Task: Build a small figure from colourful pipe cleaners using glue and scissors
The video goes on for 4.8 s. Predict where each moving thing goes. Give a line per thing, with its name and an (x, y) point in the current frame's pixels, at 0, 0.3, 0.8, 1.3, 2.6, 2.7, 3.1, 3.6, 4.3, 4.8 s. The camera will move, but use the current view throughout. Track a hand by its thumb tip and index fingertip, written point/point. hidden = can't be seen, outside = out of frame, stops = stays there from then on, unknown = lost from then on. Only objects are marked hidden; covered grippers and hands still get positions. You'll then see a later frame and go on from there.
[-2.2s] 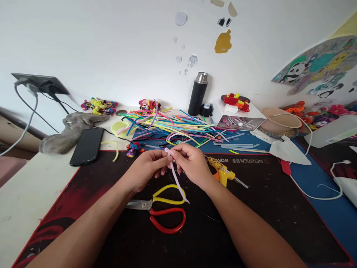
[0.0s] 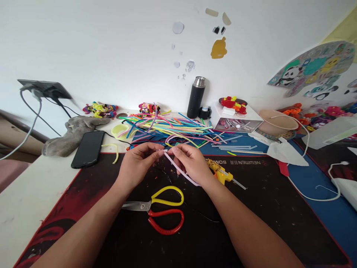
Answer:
pale lilac pipe cleaner: (180, 170) (180, 172) (168, 155) (167, 154) (167, 178) (165, 178) (172, 177) (149, 155) (169, 161) (166, 157)
left hand: (168, 151)/(163, 150) (168, 151)/(164, 147) (161, 145)/(160, 149) (167, 151)/(162, 157) (164, 148)/(159, 156) (164, 148)/(159, 155) (162, 148)/(159, 155) (144, 136)/(135, 143) (160, 143)/(155, 149) (163, 160)/(158, 163)
right hand: (170, 147)/(167, 155) (164, 155)/(166, 158) (166, 156)/(168, 160) (166, 157)/(168, 161) (161, 158)/(165, 164) (162, 159)/(165, 164) (163, 158)/(165, 164) (198, 127)/(193, 135) (165, 154)/(165, 154) (167, 155)/(170, 166)

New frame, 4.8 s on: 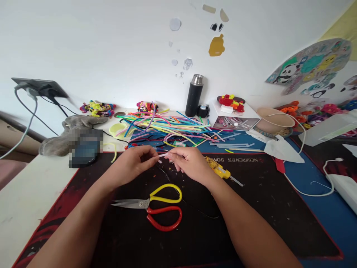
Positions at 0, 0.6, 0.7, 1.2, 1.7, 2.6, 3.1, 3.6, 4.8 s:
pale lilac pipe cleaner: (164, 156) (163, 153) (164, 154) (160, 158) (161, 156) (167, 191) (188, 201) (172, 192) hidden
left hand: (161, 158)/(156, 162) (158, 150)/(156, 151) (158, 152)/(159, 154) (153, 153)/(155, 158) (156, 157)/(155, 158) (155, 153)/(157, 157) (170, 163)/(171, 167) (177, 169)/(176, 178) (178, 170)/(178, 169)
right hand: (165, 153)/(168, 164) (163, 156)/(165, 163) (163, 157)/(164, 163) (164, 159)/(160, 163) (165, 157)/(163, 162) (155, 172)/(155, 179) (177, 180)/(175, 189) (169, 188)/(164, 197) (177, 198)/(173, 208)

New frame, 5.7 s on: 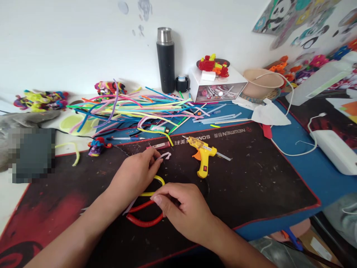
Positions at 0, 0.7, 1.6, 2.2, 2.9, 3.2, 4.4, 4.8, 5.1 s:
pale lilac pipe cleaner: (129, 207) hidden hidden hidden hidden hidden (110, 173) (119, 159) (118, 165)
left hand: (160, 159)/(159, 160) (161, 157)/(160, 159) (161, 156)/(160, 158) (161, 157)/(160, 157) (162, 156)/(161, 156) (162, 156)/(161, 156) (102, 131)/(109, 138) (97, 127)/(102, 133) (104, 130)/(110, 135)
right hand: (154, 196)/(153, 208) (153, 199)/(152, 209) (153, 202)/(151, 211) (152, 203)/(150, 211) (152, 204)/(149, 211) (152, 204)/(149, 210) (121, 149)/(127, 159) (103, 133)/(118, 142) (94, 131)/(114, 141)

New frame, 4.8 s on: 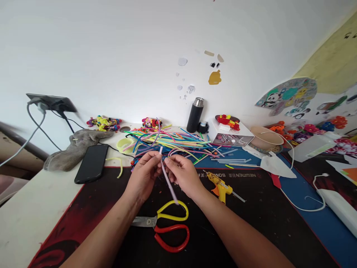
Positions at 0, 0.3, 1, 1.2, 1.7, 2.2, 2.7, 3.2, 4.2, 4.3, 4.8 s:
pale lilac pipe cleaner: (167, 179) (167, 182) (180, 186) (180, 187) (184, 183) (183, 189) (181, 191) (174, 192) (179, 191) (179, 191) (176, 181)
left hand: (164, 154)/(159, 158) (166, 157)/(162, 159) (174, 162)/(171, 162) (173, 163)/(172, 163) (171, 163)/(174, 160) (168, 163)/(171, 160) (168, 164)/(168, 164) (166, 164)/(164, 168) (172, 167)/(166, 169) (174, 169)/(167, 170) (168, 161)/(162, 163)
right hand: (163, 158)/(165, 165) (163, 157)/(164, 164) (173, 159)/(174, 167) (174, 159)/(174, 168) (174, 157)/(176, 167) (172, 164)/(173, 170) (171, 164)/(171, 171) (168, 166)/(168, 172) stops

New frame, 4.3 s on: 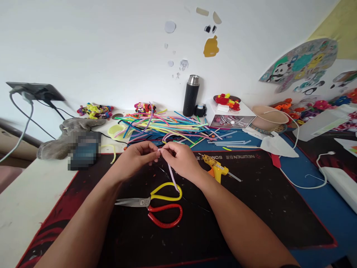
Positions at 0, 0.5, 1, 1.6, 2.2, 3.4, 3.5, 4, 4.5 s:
pale lilac pipe cleaner: (171, 173) (167, 165) (170, 166) (157, 151) (170, 165) (160, 170) (161, 170) (166, 169) (167, 168)
left hand: (164, 152)/(159, 154) (157, 144)/(152, 147) (155, 140)/(151, 146) (156, 151)/(151, 153) (160, 146)/(155, 150) (161, 144)/(157, 147) (161, 143)/(157, 147) (162, 144)/(162, 145) (163, 146)/(160, 147)

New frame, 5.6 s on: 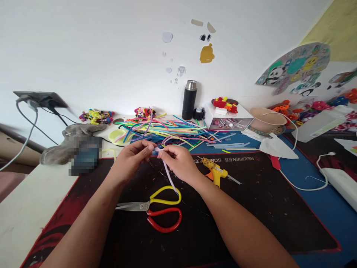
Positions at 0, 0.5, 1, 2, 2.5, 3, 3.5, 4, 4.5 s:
pale lilac pipe cleaner: (168, 173) (168, 174) (165, 174) (164, 173) (162, 173) (161, 173) (158, 174) (157, 173) (167, 174)
left hand: (156, 145)/(156, 149) (161, 153)/(157, 156) (159, 149)/(157, 153) (160, 149)/(158, 153) (160, 150)/(157, 154) (160, 149)/(158, 152) (160, 149)/(157, 152) (154, 148)/(154, 151) (158, 154)/(161, 156)
right hand: (159, 152)/(158, 159) (159, 154)/(159, 162) (158, 154)/(157, 160) (158, 153)/(158, 160) (157, 155)/(159, 162) (157, 155)/(158, 162) (156, 155)/(157, 162) (156, 159)/(157, 165) (162, 158)/(163, 162)

